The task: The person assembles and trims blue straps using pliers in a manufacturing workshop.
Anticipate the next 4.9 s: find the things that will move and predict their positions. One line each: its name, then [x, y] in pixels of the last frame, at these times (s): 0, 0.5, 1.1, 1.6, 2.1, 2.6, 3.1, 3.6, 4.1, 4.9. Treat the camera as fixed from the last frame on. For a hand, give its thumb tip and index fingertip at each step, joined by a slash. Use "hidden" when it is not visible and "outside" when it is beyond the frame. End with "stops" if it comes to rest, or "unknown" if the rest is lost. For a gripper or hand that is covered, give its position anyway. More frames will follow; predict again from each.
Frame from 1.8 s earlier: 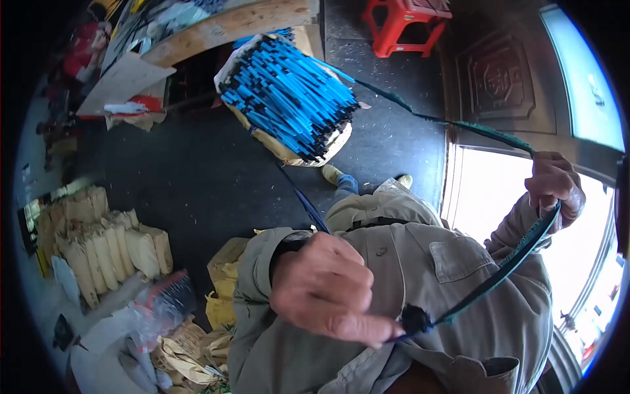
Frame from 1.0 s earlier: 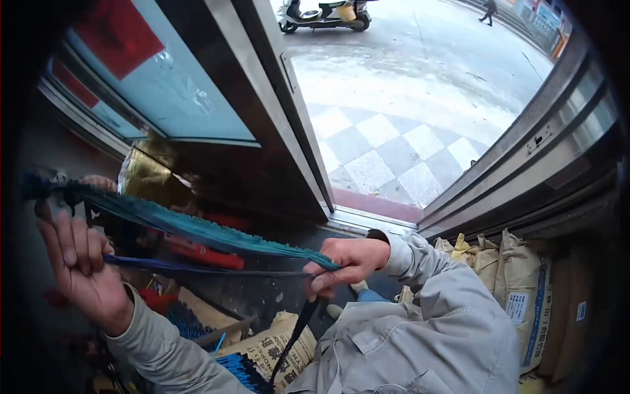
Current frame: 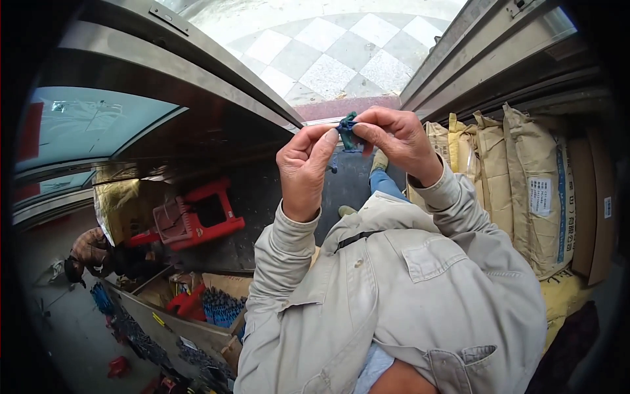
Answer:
knotted blue and green fabric strap: [348, 129] [373, 41] outside outside outside outside outside outside outside outside
left hand: [334, 136]/[339, 126] [374, 45]/[368, 43] outside outside outside outside outside outside outside outside
right hand: [358, 129]/[350, 133] [385, 37]/[378, 46] outside outside outside outside outside outside outside outside

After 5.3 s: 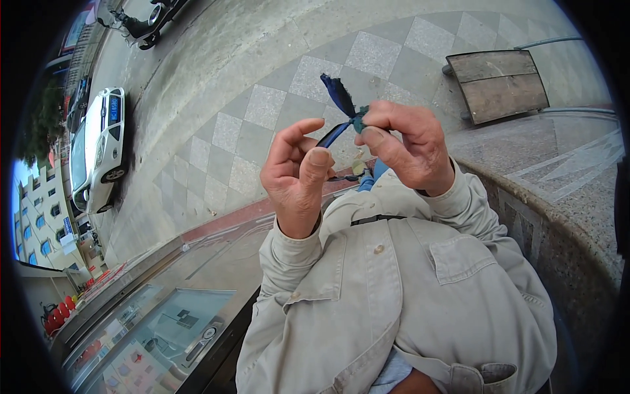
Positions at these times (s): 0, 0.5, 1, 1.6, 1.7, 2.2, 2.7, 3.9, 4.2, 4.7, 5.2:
knotted blue and green fabric strap: [356, 120] [326, 132] [313, 142] [320, 166] [325, 177] [328, 150] [320, 146] [332, 152] [332, 148] stops
left hand: [333, 152]/[315, 123] [317, 136]/[313, 128] [305, 136]/[300, 129] [329, 171]/[317, 164] [331, 175]/[320, 168] [319, 173]/[310, 165] [318, 166]/[310, 155] [322, 160]/[319, 156] [325, 163]/[318, 155] [320, 159]/[321, 149] [319, 157]/[320, 150]
right hand: [367, 139]/[369, 140] [355, 140]/[350, 121] [338, 156]/[336, 143] [344, 173]/[336, 151] [343, 182]/[333, 158] [342, 163]/[335, 147] [351, 153]/[346, 136] [342, 161]/[345, 152] [339, 156]/[343, 147] stops

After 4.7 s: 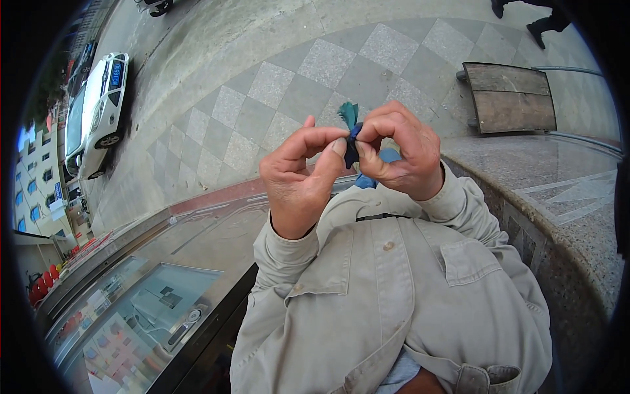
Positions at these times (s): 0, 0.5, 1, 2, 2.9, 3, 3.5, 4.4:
right hand: [357, 141]/[366, 135] [356, 143]/[364, 132] [367, 124]/[363, 106] [362, 127]/[365, 108] [362, 137]/[358, 129] [362, 138]/[357, 130] [372, 134]/[370, 123] [361, 138]/[361, 127]

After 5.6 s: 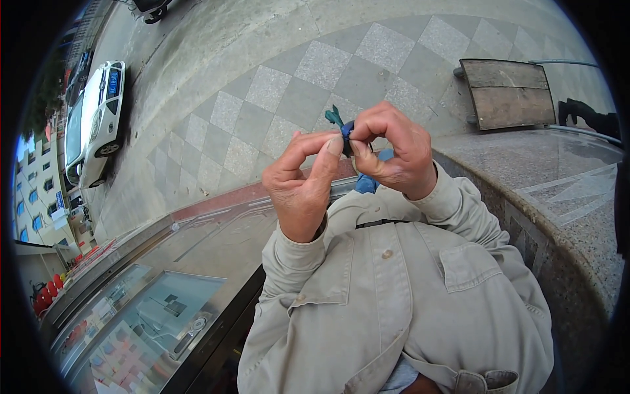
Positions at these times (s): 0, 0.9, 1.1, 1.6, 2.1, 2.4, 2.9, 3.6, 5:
knotted blue and green fabric strap: [346, 132] [347, 131] [350, 130] [355, 128] [347, 136] [342, 136] [351, 138] [347, 139] [371, 109]
left hand: [334, 147]/[337, 141] [336, 141]/[335, 137] [340, 138]/[339, 137] [334, 159]/[329, 156] [339, 152]/[339, 145] [339, 151]/[336, 137] [340, 151]/[341, 138] [339, 148]/[337, 139] [357, 128]/[365, 114]
right hand: [351, 144]/[358, 131] [360, 129]/[357, 122] [361, 134]/[361, 129] [367, 140]/[371, 130] [359, 151]/[358, 139] [357, 142]/[352, 132] [358, 134]/[353, 128] [359, 127]/[363, 118] [376, 124]/[377, 118]

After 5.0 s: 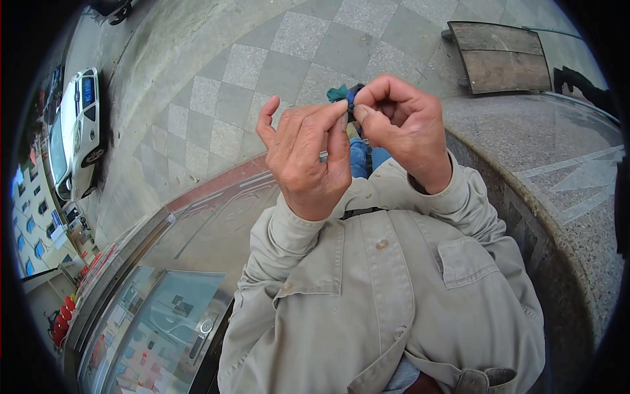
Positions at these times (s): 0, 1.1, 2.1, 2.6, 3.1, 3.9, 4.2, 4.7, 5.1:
knotted blue and green fabric strap: [350, 98] [261, 169] [308, 330] [327, 348] [285, 339] [271, 353] [280, 354] [284, 359] [275, 354]
left hand: [336, 121]/[343, 106] [265, 186]/[262, 177] [308, 332]/[310, 328] [327, 348]/[327, 344] [287, 345]/[287, 341] [273, 354]/[272, 352] [281, 363]/[280, 360] [286, 362]/[286, 359] [278, 357]/[277, 354]
right hand: [358, 115]/[358, 108] [270, 170]/[265, 169] [312, 326]/[309, 333] [321, 349]/[317, 352] [280, 336]/[282, 339] [260, 337]/[260, 337] [262, 340]/[262, 339] [256, 331]/[255, 331] [253, 320]/[252, 323]

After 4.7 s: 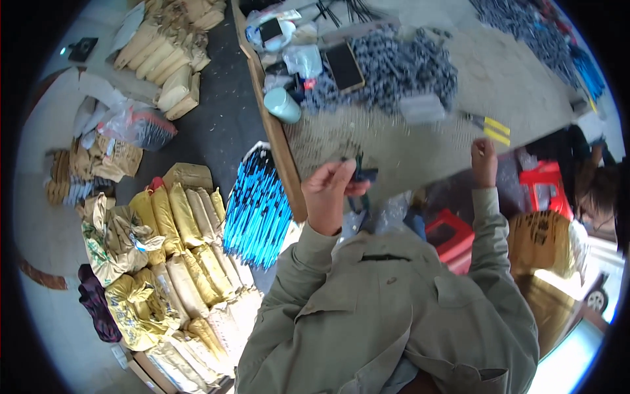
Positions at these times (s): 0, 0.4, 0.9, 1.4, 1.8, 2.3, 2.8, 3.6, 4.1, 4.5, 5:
knotted blue and green fabric strap: [361, 177] [411, 144] [416, 101] [351, 147] [301, 203] [281, 234] [275, 229] [270, 221] [269, 217] [271, 231] [272, 225]
yellow-handled pliers: [488, 127] [476, 141] [476, 95] [383, 128] [323, 180] [299, 214] [296, 210] [293, 201] [296, 192] [300, 198] [301, 199]
left hand: [352, 166]/[356, 170] [399, 127]/[404, 137] [403, 103]/[402, 97] [352, 158]/[345, 146] [296, 215]/[291, 203] [284, 245]/[276, 238] [279, 240]/[273, 233] [268, 233]/[268, 226] stops
right hand: [473, 147]/[475, 145] [478, 152]/[481, 138] [471, 115]/[465, 108] [411, 121]/[388, 105] [350, 160]/[332, 156] [316, 190]/[298, 185] [314, 187]/[290, 180] [311, 182]/[302, 178] [321, 189]/[302, 188] [321, 191]/[308, 189] [330, 194]/[306, 197]

